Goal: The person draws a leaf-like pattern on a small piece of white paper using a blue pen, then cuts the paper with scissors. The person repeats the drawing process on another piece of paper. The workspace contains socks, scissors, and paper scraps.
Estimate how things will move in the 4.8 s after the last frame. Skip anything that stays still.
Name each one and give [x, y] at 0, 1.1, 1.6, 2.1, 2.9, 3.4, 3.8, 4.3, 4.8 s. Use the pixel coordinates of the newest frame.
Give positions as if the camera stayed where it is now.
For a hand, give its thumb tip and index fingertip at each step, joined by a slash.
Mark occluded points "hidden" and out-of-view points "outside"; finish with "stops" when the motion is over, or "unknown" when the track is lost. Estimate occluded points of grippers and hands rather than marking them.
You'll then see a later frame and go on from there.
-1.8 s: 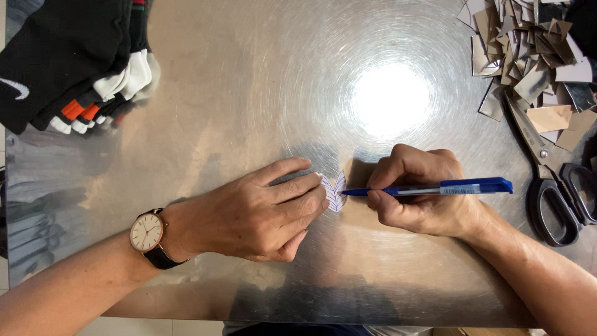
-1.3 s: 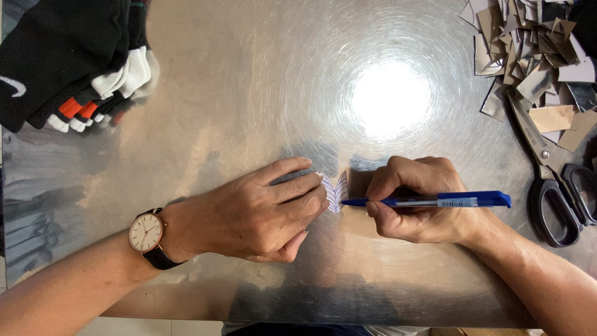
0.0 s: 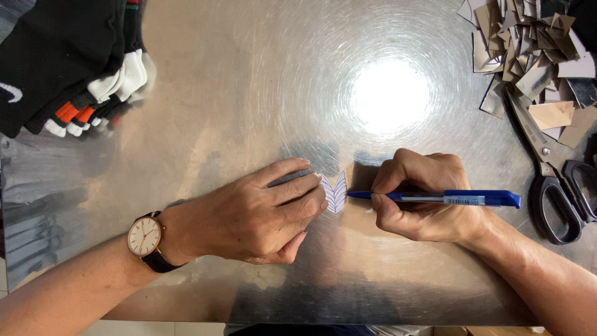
blue ballpoint pen: [433, 197] [443, 186] [424, 194] [421, 199] [420, 198] [419, 197] [417, 198] [445, 201] [421, 203]
right hand: [371, 203]/[388, 199] [383, 203]/[393, 202] [365, 200]/[380, 193] [363, 203]/[377, 197] [362, 202]/[378, 196] [361, 202]/[375, 195] [358, 204]/[374, 197] [378, 202]/[389, 199] [360, 209]/[377, 203]

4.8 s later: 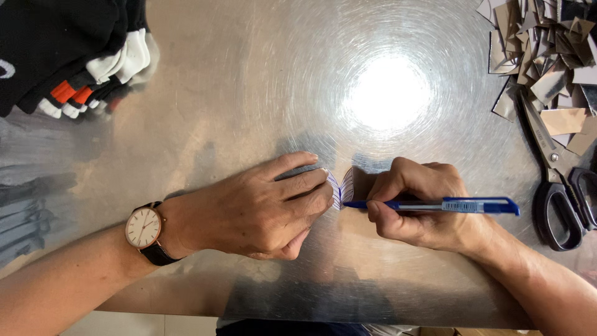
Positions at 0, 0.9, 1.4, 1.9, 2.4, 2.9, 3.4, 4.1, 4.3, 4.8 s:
left hand: [310, 227]/[308, 209] [308, 226]/[308, 207] [310, 228]/[315, 206] [310, 226]/[308, 209] [309, 227]/[314, 206] [311, 225]/[316, 204] [312, 226]/[319, 204] [312, 226]/[317, 205] [312, 226]/[313, 205] [310, 225]/[307, 209]

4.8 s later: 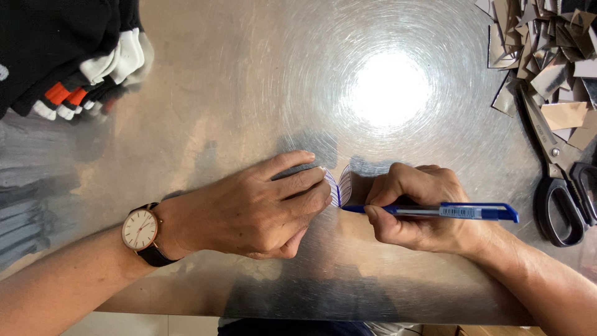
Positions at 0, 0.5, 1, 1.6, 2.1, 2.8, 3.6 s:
blue ballpoint pen: [430, 211] [430, 211] [429, 203] [438, 188] [509, 190] stops
leaf-patterned white paper cutout: [338, 188] [338, 188] [336, 189] [332, 196] [379, 242] [408, 264] [408, 264]
left hand: [305, 226]/[301, 210] [306, 227]/[301, 209] [306, 225]/[310, 205] [302, 228]/[313, 203] [337, 250]/[350, 239] [324, 250]/[342, 225] [308, 246]/[325, 223]
right hand: [368, 216]/[387, 212] [368, 213]/[386, 210] [366, 199]/[383, 194] [371, 157]/[391, 143] [402, 247]/[392, 228] outside outside

